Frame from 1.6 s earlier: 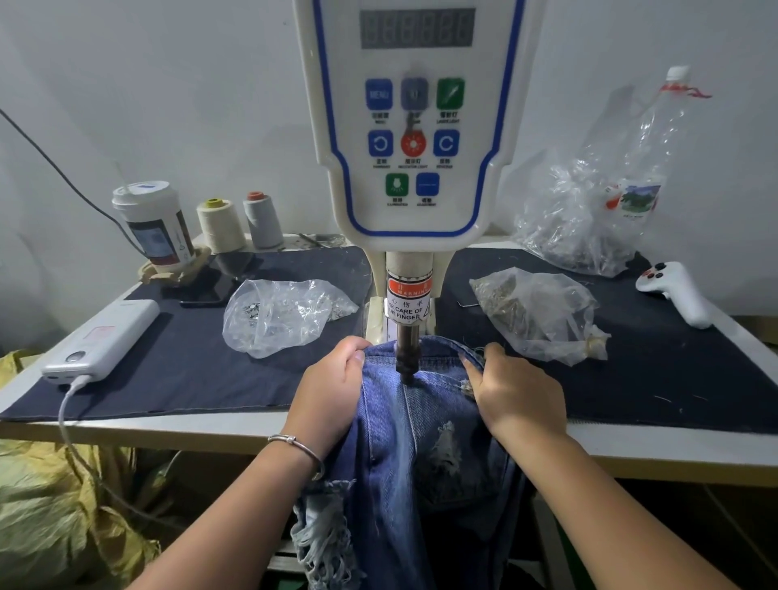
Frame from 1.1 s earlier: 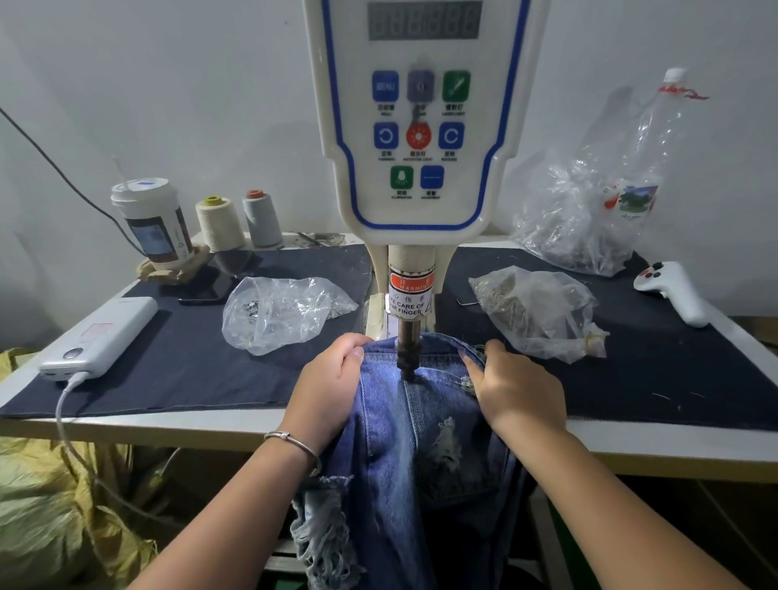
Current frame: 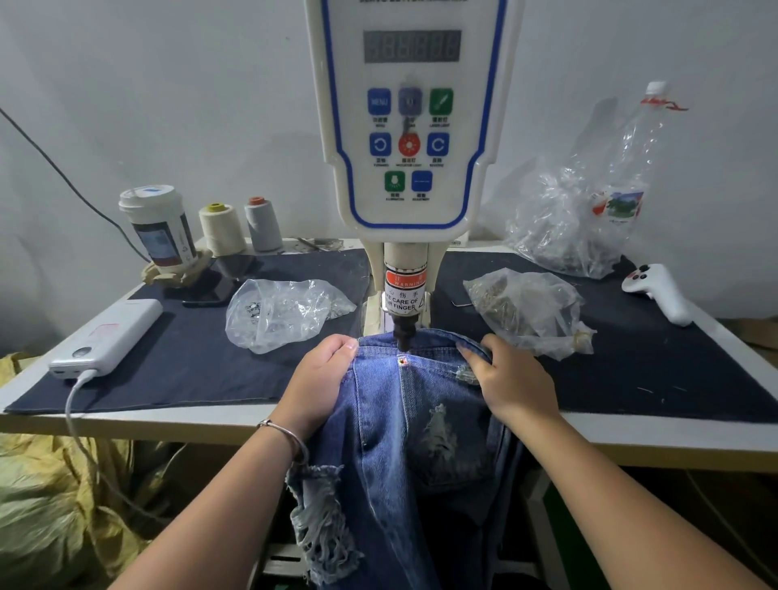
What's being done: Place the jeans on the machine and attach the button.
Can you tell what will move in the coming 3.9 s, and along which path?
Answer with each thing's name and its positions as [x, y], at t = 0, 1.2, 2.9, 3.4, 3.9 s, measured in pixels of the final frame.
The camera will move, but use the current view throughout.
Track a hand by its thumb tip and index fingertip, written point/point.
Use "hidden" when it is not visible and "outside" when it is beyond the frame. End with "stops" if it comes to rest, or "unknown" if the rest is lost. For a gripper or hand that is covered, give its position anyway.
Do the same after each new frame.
ripped blue denim shorts: [401, 462] [383, 489] outside outside outside
left hand: [352, 340]/[362, 357] [350, 369]/[351, 411] outside/[327, 586] unknown
right hand: [463, 341]/[483, 363] [412, 411]/[394, 437] outside/[615, 553] unknown

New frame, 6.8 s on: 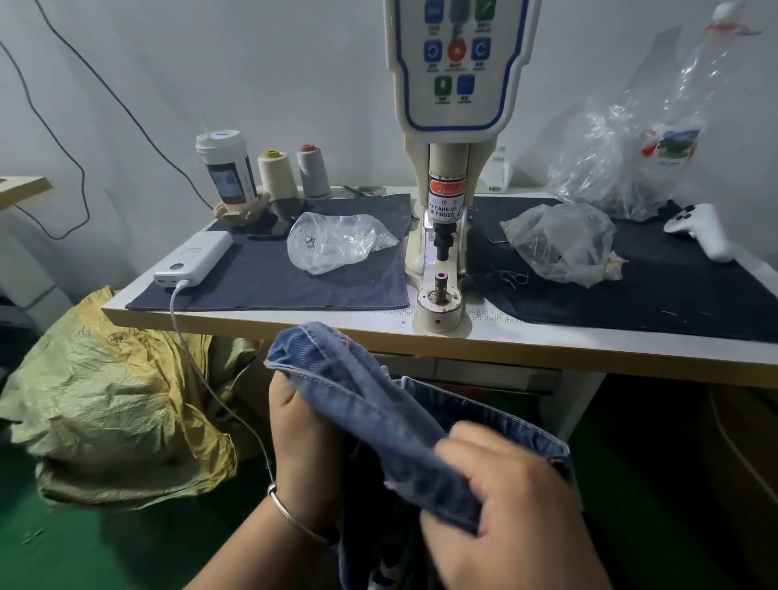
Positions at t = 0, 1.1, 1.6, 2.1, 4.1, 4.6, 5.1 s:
ripped blue denim shorts: [401, 450] [462, 460] [455, 462] [457, 460] hidden [357, 351] [359, 361]
left hand: [323, 343]/[356, 336] [416, 352]/[426, 363] [455, 347]/[440, 364] [375, 383]/[405, 341] unknown
right hand: [430, 517]/[466, 512] [592, 481]/[523, 418] [573, 466]/[511, 418] [516, 398]/[461, 394] [596, 267]/[588, 261] [560, 254]/[550, 255] [565, 250]/[557, 254]

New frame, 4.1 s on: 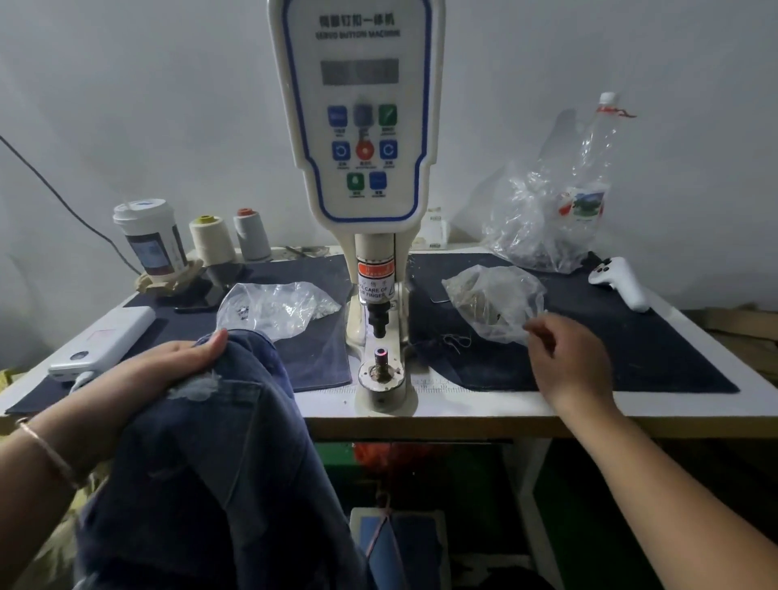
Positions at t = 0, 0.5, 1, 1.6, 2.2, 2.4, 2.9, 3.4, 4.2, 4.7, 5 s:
ripped blue denim shorts: hidden [296, 438] [299, 449] [301, 457] [299, 461] [301, 461] [304, 462] [304, 463] [281, 458] [260, 437] [255, 430]
small metal button cap: hidden hidden hidden hidden [397, 339] [383, 340] [379, 338] [379, 336] hidden hidden hidden
right hand: [531, 331]/[523, 324] [499, 313]/[491, 314] [504, 309]/[497, 313] [507, 308]/[502, 312] [398, 342]/[398, 333] [383, 344]/[383, 334] [380, 343]/[383, 331] [391, 345]/[392, 327] [293, 373]/[279, 367] [249, 294]/[236, 300] [255, 301]/[257, 294]

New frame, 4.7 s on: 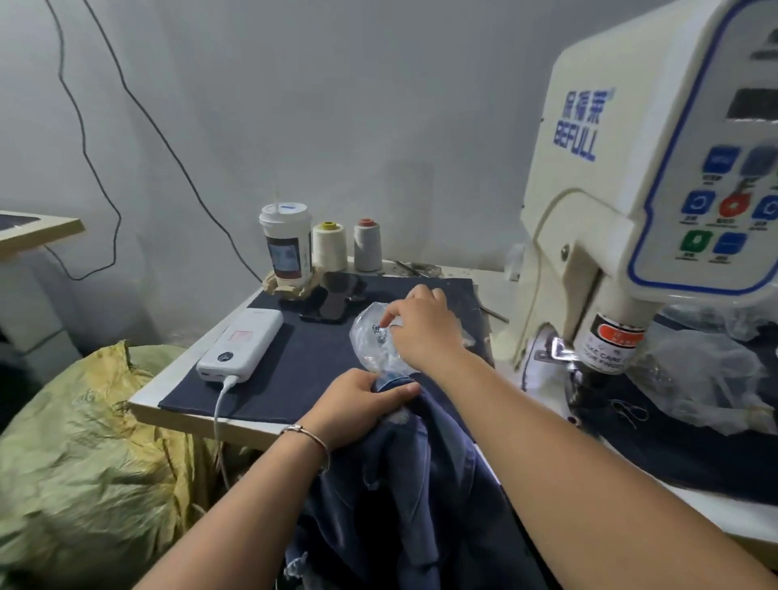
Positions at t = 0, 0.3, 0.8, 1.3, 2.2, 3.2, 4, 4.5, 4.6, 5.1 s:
ripped blue denim shorts: [407, 487] [402, 478] [394, 474] [388, 471] [377, 509] [425, 525] [416, 520] stops
small silver rivet tack: hidden hidden hidden hidden [404, 379] [607, 420] [658, 444] [685, 457] stops
left hand: [415, 383]/[390, 409] [414, 379]/[393, 402] [412, 377]/[397, 397] [410, 376]/[399, 395] [404, 382]/[383, 407] [436, 382]/[421, 403] stops
right hand: [395, 319]/[380, 323] [388, 323]/[386, 315] [397, 329]/[394, 315] [390, 320]/[390, 305] [410, 374]/[412, 390] [611, 422]/[615, 421] [687, 435]/[703, 449] [692, 453]/[697, 461] [692, 456]/[694, 459] [675, 453]/[687, 462]

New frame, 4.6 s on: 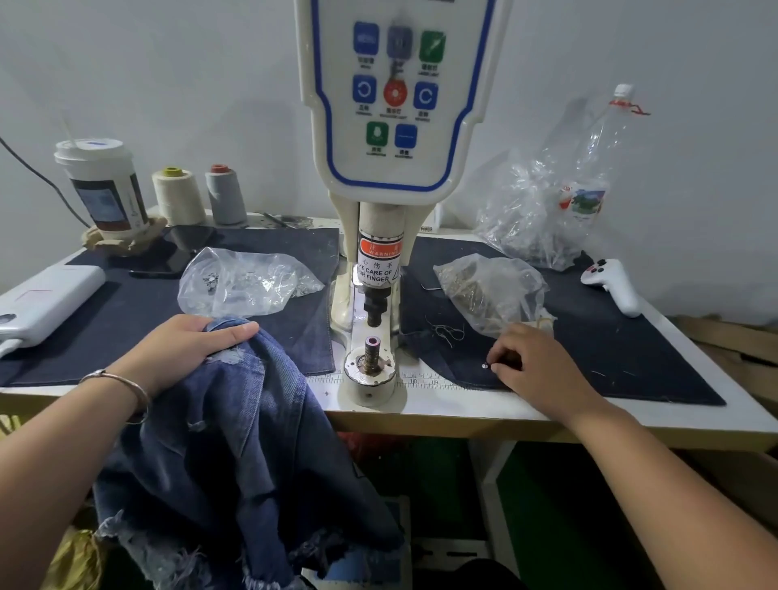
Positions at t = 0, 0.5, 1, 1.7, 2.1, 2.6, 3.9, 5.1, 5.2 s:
ripped blue denim shorts: [241, 456] [240, 454] [242, 457] [244, 459] [244, 460] [180, 538] [368, 487] [377, 454] [374, 448]
small silver rivet tack: [485, 365] [482, 362] [399, 329] [371, 335] [372, 341] [372, 341] hidden hidden hidden
left hand: [255, 323]/[247, 346] [255, 323]/[246, 348] [256, 323]/[243, 349] [254, 322]/[245, 347] [254, 322]/[242, 348] [274, 409]/[237, 449] [339, 374]/[335, 408] [353, 354]/[344, 365] [350, 342]/[337, 352]
right hand: [491, 364]/[490, 366] [479, 363]/[483, 369] [404, 330]/[408, 333] [371, 337]/[379, 332] [379, 333]/[381, 333] [375, 498]/[382, 455] [421, 370]/[405, 377] [442, 363]/[434, 333] [435, 350]/[426, 324]

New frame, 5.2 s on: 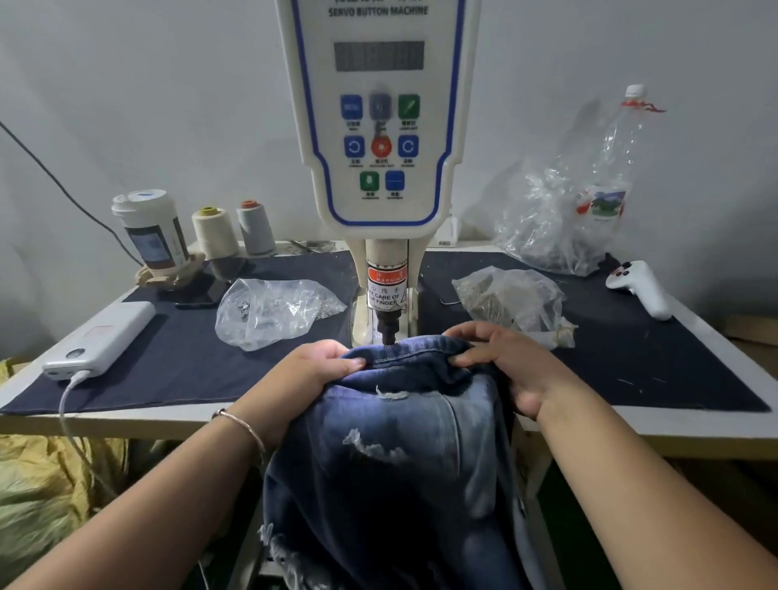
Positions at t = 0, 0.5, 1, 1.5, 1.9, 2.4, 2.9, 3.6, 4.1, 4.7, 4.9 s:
ripped blue denim shorts: [395, 462] [377, 460] [376, 451] [375, 451] [375, 452] stops
left hand: [368, 361]/[357, 371] [341, 340]/[326, 364] [341, 377]/[349, 358] [347, 351]/[330, 376] [350, 363]/[345, 374] [341, 345]/[336, 364] [336, 348]/[326, 370] stops
right hand: [451, 366]/[440, 341] [434, 383]/[424, 381] [416, 344]/[402, 349] [411, 340]/[428, 352] [417, 339]/[432, 341] [429, 352]/[449, 348] [425, 335]/[441, 349] [418, 339]/[440, 351] [436, 331]/[454, 352] stops

